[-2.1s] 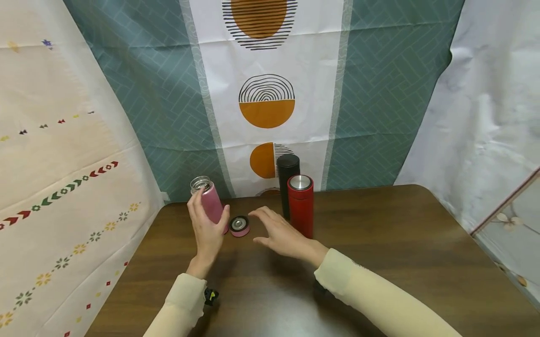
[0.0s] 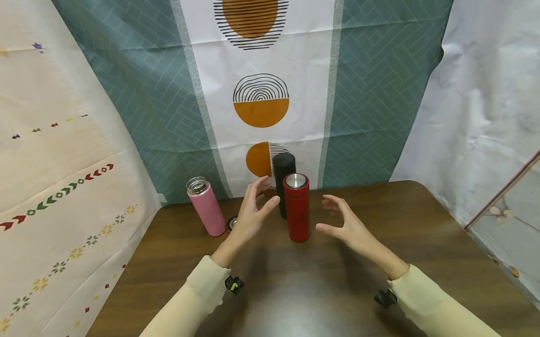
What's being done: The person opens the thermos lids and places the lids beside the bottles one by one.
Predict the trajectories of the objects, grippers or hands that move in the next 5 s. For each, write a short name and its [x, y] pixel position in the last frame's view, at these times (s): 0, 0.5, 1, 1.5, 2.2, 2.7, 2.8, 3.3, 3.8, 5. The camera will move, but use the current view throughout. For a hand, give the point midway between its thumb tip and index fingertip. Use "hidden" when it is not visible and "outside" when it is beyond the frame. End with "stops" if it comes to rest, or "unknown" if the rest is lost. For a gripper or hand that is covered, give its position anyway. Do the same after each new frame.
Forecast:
red thermos bottle: [298, 214] [298, 214] [298, 214] [298, 213] [293, 228] [291, 244] stops
red thermos lid with silver top: [296, 183] [296, 183] [296, 183] [296, 183] [291, 193] [288, 212] stops
left hand: [271, 187] [275, 182] [273, 179] [276, 177] [278, 185] [283, 206] [285, 209] [290, 211] [289, 209] [285, 210]
right hand: [318, 212] [311, 204] [299, 202] [291, 204] [285, 216] [283, 235] stops

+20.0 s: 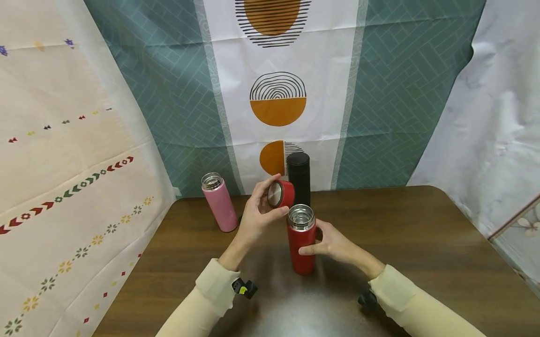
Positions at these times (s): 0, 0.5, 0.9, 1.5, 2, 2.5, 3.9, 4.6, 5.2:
red thermos bottle: [303, 242] [307, 234] [324, 220] [361, 205] [386, 195] stops
red thermos lid with silver top: [282, 194] [272, 195] [287, 198] [320, 209] [337, 210] [352, 211] [358, 212] stops
left hand: [282, 191] [274, 193] [286, 198] [321, 206] [340, 210] [353, 211] [355, 202] [350, 196] [324, 195]
right hand: [294, 236] [300, 225] [319, 214] [361, 195] [386, 185] [390, 182] [396, 175] [400, 165] [374, 180]

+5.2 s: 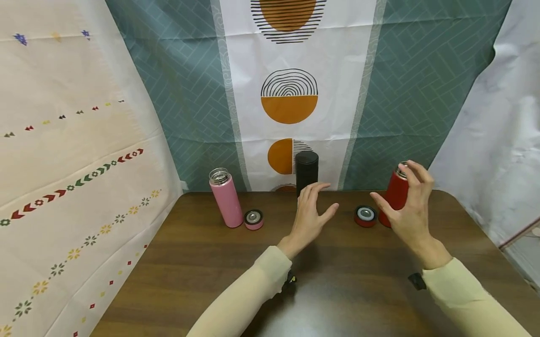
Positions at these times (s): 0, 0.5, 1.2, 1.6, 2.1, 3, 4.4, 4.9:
black thermos bottle: [307, 176] [307, 176] [307, 176] [307, 176] [307, 176] [306, 183] [313, 210] [314, 221]
left hand: [332, 195] [298, 186] [295, 182] [298, 179] [302, 179] [307, 183] [314, 210] [315, 222]
right hand: [385, 182] [349, 189] [325, 177] [319, 170] [311, 161] [310, 162] [317, 181] [314, 195]

